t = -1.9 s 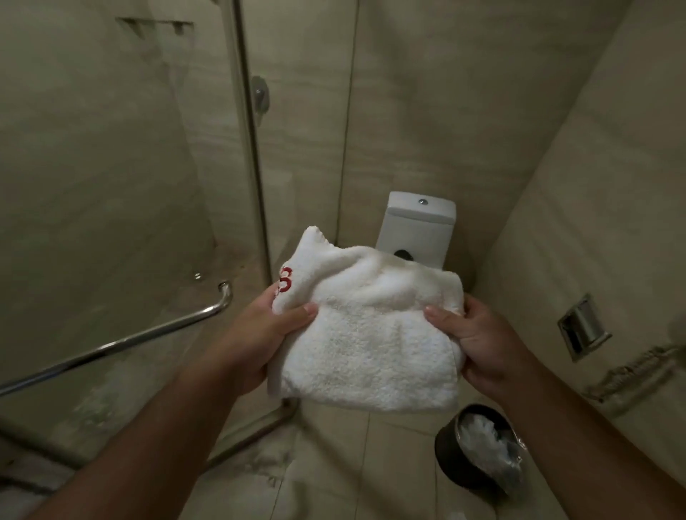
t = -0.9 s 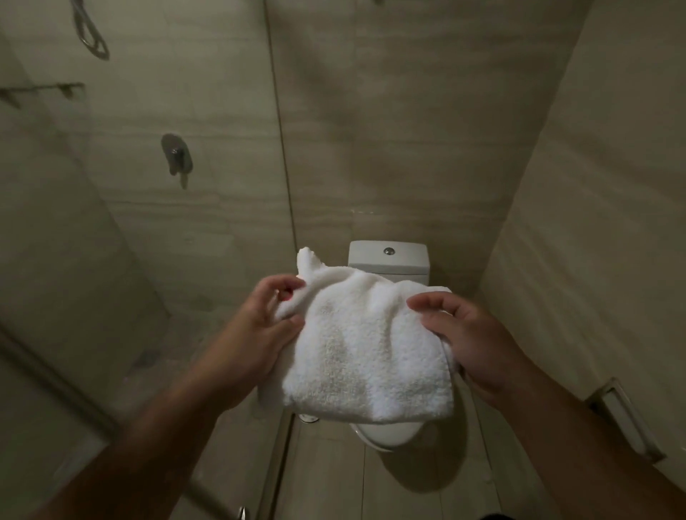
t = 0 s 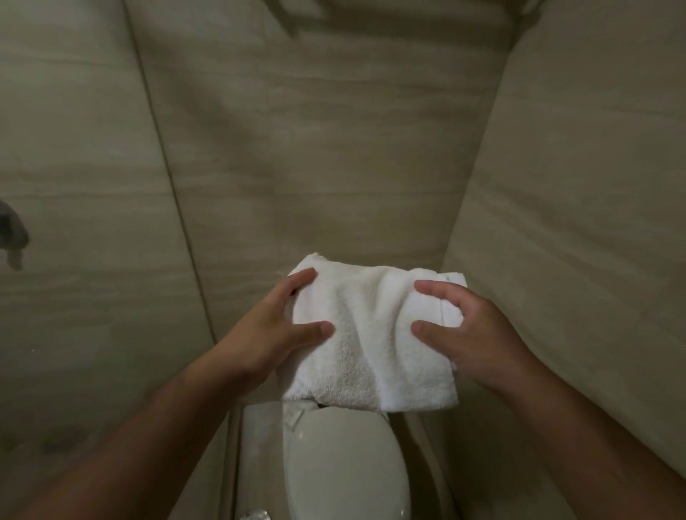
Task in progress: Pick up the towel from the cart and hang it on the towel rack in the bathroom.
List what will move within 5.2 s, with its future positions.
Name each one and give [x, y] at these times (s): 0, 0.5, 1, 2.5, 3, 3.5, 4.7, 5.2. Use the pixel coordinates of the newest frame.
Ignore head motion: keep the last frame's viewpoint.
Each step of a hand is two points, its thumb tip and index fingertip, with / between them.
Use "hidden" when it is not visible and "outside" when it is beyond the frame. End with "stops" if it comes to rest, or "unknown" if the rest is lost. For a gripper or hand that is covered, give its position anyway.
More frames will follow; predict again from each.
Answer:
white towel with red logo: [372, 336] [373, 221] [342, 149] outside outside outside outside outside
left hand: [335, 326]/[319, 269] [342, 231]/[326, 180] [311, 169]/[294, 109] outside outside outside outside outside
right hand: [413, 321]/[416, 279] [402, 214]/[403, 166] [373, 149]/[371, 95] outside outside outside outside outside

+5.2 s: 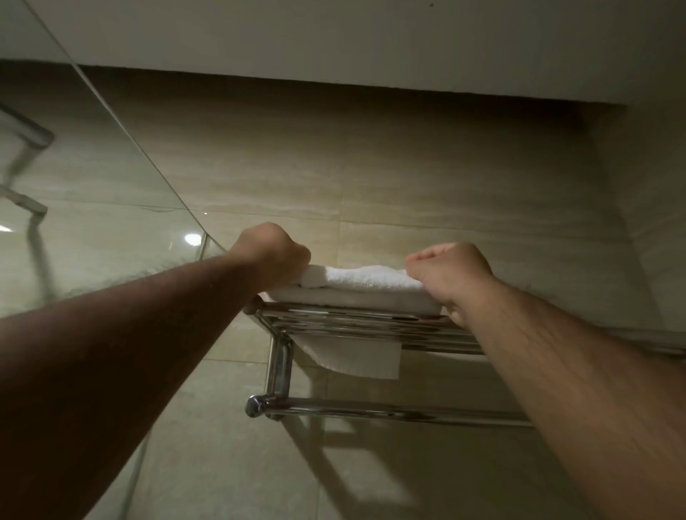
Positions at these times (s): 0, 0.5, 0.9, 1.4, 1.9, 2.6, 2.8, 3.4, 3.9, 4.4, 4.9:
white towel with red logo: [356, 287] [364, 294] [350, 291] [348, 289] [354, 300] [361, 303] [361, 303] [361, 303] hidden hidden hidden
left hand: [297, 258]/[288, 269] [297, 268]/[292, 286] [324, 249]/[305, 295] [310, 225]/[300, 248] [323, 265]/[302, 291] [327, 345]/[297, 283] [333, 407]/[294, 324] outside unknown
right hand: [409, 270]/[406, 264] [419, 285]/[419, 288] [371, 264]/[387, 293] [397, 254]/[406, 297] [409, 282]/[407, 313] [423, 358]/[439, 295] [464, 432]/[479, 344] outside unknown

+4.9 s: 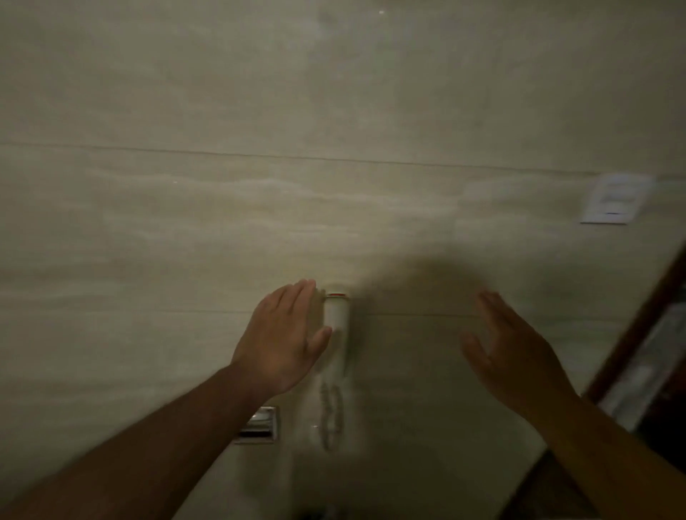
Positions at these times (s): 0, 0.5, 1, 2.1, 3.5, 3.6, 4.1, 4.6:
left hand: [330, 325]/[311, 281] [639, 372]/[588, 322] outside outside [580, 235]/[559, 225] [567, 232]/[546, 224] [538, 243]/[514, 243] [535, 249]/[514, 247]
right hand: [465, 334]/[479, 297] outside outside outside [611, 232]/[604, 220] [590, 227]/[581, 215] [529, 232]/[516, 231] [502, 224]/[486, 227]

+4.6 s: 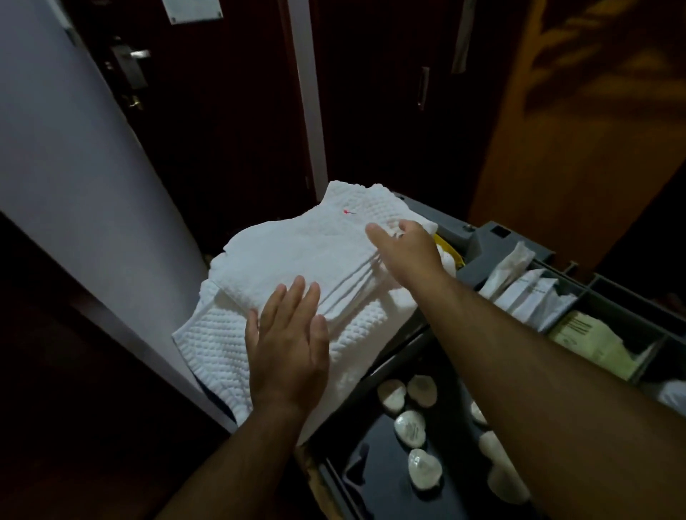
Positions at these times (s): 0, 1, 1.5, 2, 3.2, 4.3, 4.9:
white towel with red logo: [300, 263] [331, 271] [354, 319] [379, 399] outside outside outside
left hand: [313, 312]/[314, 281] [290, 283]/[253, 292] [326, 323]/[310, 308] [325, 412]/[319, 373] unknown
right hand: [366, 225]/[392, 223] [387, 283]/[400, 285] [384, 327]/[392, 318] [415, 388]/[415, 376] outside outside outside

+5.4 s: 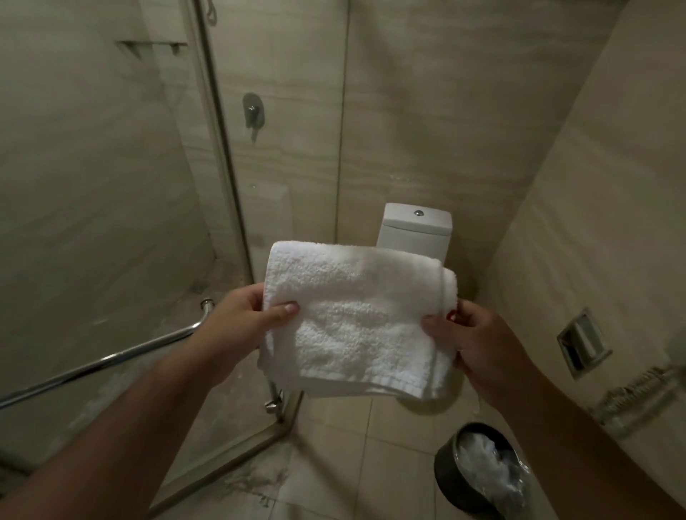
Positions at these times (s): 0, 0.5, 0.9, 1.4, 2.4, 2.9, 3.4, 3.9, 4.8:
white towel with red logo: [358, 318] [430, 242] [450, 196] [449, 161] [441, 145] [449, 93] [450, 7] outside outside
left hand: [292, 307]/[298, 299] [382, 232]/[383, 232] [407, 191]/[411, 189] [418, 155]/[420, 158] [417, 140]/[417, 142] [425, 92]/[423, 89] [422, 5]/[421, 1] outside outside
right hand: [420, 319]/[422, 304] [472, 246]/[470, 240] [490, 205]/[493, 199] [486, 170]/[490, 166] [461, 148]/[461, 146] [469, 94]/[471, 91] [473, 5]/[476, 2] outside outside

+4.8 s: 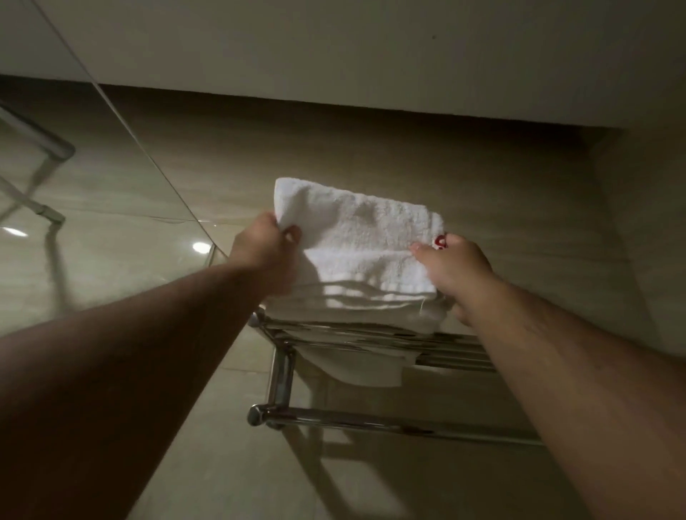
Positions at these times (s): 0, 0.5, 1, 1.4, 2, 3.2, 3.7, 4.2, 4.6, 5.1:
white towel with red logo: [357, 247] [357, 290] [359, 285] [359, 282] [354, 292] [361, 303] [356, 302] [356, 302] [356, 302] hidden
left hand: [292, 222]/[287, 226] [291, 268]/[292, 250] [302, 265]/[308, 269] [312, 260]/[311, 263] [317, 259]/[305, 290] [335, 297]/[309, 300] [335, 386]/[301, 317] outside/[297, 398] unknown
right hand: [413, 239]/[419, 241] [414, 287]/[413, 272] [408, 272]/[409, 279] [403, 269]/[408, 266] [397, 275]/[392, 293] [403, 302]/[402, 317] [412, 385]/[439, 330] outside/[549, 411] unknown

